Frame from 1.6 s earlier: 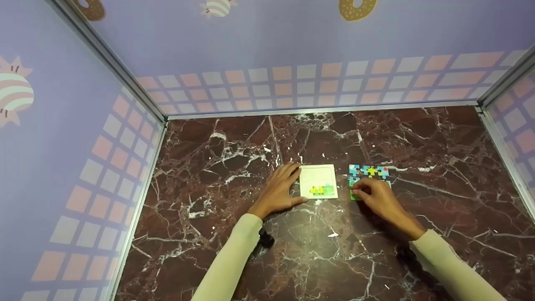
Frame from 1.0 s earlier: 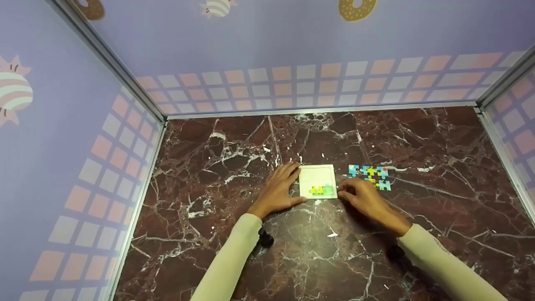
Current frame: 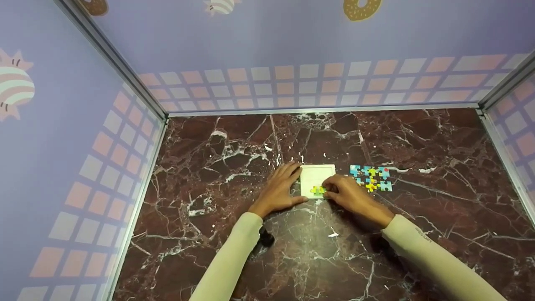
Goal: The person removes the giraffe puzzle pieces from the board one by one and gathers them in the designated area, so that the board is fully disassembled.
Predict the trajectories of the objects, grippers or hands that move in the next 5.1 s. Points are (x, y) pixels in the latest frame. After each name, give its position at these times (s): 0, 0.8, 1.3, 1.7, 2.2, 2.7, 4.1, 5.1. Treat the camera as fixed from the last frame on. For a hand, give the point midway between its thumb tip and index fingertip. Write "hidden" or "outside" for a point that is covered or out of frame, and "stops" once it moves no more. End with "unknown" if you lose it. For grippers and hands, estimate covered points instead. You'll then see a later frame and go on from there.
yellow and green puzzle piece: (318, 191) (318, 191) (318, 190) (318, 192) (326, 186) (347, 182) (370, 195) (371, 196)
right hand: (320, 188) (318, 188) (319, 187) (319, 185) (328, 182) (351, 178) (372, 189) (372, 190)

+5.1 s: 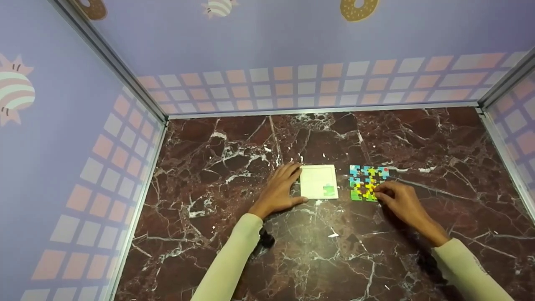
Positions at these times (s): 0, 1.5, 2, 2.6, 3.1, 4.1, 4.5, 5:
green corner puzzle piece: (329, 190) (329, 190) (329, 190) (328, 190) (329, 191) (345, 184) (364, 188) (383, 191)
right hand: (372, 189) (337, 188) (328, 187) (326, 186) (327, 187) (345, 178) (365, 177) (381, 183)

